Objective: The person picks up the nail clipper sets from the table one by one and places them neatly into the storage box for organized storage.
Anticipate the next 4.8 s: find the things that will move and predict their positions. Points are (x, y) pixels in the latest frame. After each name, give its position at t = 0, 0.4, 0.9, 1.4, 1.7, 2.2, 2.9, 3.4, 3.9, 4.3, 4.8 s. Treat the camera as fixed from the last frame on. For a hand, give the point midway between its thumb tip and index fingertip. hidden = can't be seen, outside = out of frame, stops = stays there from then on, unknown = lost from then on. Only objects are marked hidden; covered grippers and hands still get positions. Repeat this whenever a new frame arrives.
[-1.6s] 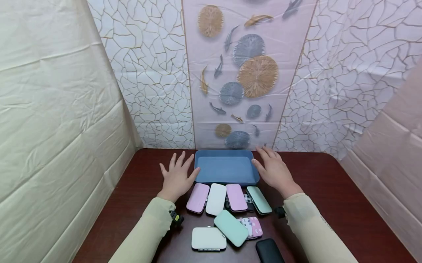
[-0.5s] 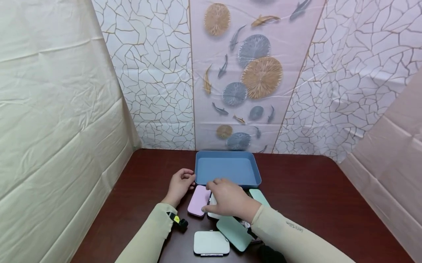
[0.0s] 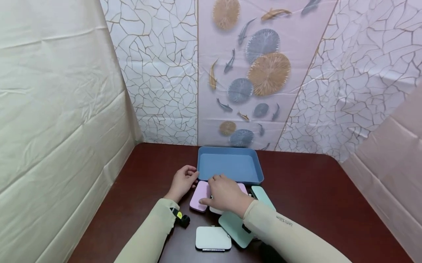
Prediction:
pink nail clipper case: (200, 196) (200, 197) (199, 197) (206, 172) (211, 160) (206, 170) stops
white nail clipper case: (215, 209) (215, 209) (215, 209) (215, 209) (215, 209) (215, 209) (215, 209) (215, 209) (215, 209) (221, 200) (219, 202)
right hand: (210, 194) (207, 194) (206, 188) (214, 162) (220, 153) (214, 162) (215, 165) (216, 162) (229, 188) (229, 193) (225, 189)

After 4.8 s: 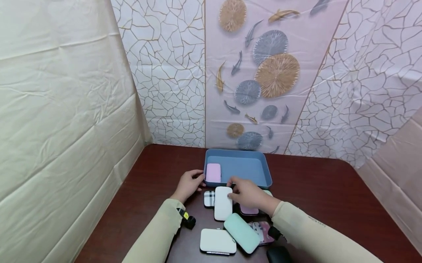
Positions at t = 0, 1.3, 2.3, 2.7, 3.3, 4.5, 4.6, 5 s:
white nail clipper case: (224, 204) (229, 172) stops
pink nail clipper case: (249, 209) (249, 209) (249, 209) (249, 209) (249, 209) (248, 204) (248, 203) (252, 177)
right hand: (231, 191) (237, 164) (239, 167) (239, 169) (250, 181) (250, 195) (251, 193) (256, 171)

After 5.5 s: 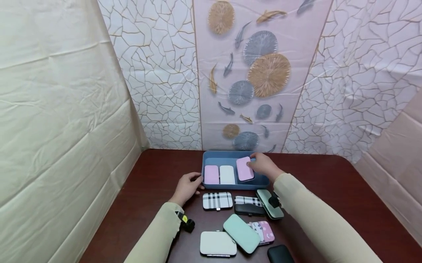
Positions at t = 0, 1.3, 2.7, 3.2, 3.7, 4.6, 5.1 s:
mint green nail clipper case: (270, 204) (270, 204) (270, 204) (270, 204) (270, 203) (257, 171) (258, 172)
right hand: (253, 160) (250, 169) (277, 188) (274, 200) (276, 196) (264, 162) (264, 165)

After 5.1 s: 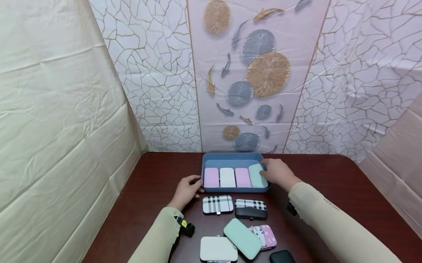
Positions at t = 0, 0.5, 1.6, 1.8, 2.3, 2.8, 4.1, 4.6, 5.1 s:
white plaid nail clipper case: (218, 204) (218, 204) (218, 204) (218, 204) (218, 204) (218, 204) (217, 205) (216, 195) (221, 173)
right hand: (264, 166) (264, 168) (258, 173) (257, 173) (257, 174) (232, 195) (227, 206) (227, 197) (232, 178)

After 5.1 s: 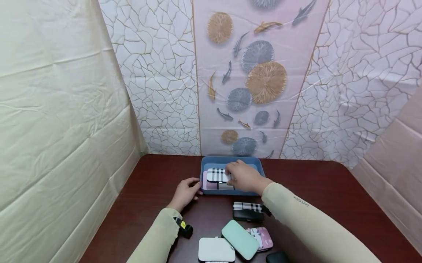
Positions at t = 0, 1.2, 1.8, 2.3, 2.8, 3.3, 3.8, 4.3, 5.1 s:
white plaid nail clipper case: (220, 175) (216, 164) stops
right hand: (230, 180) (226, 166) (226, 166) (226, 167) (233, 165) (251, 188) (254, 214) stops

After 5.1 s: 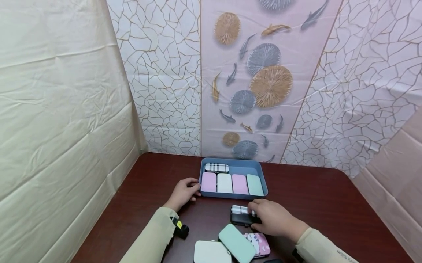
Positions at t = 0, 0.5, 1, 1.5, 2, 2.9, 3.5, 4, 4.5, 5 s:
black and plaid nail clipper case: (246, 216) (247, 203) (250, 177) (247, 164) (245, 166) (245, 168) stops
right hand: (254, 219) (256, 206) (260, 181) (256, 167) (253, 169) (252, 169) (251, 170) (252, 169) (247, 170) (248, 170)

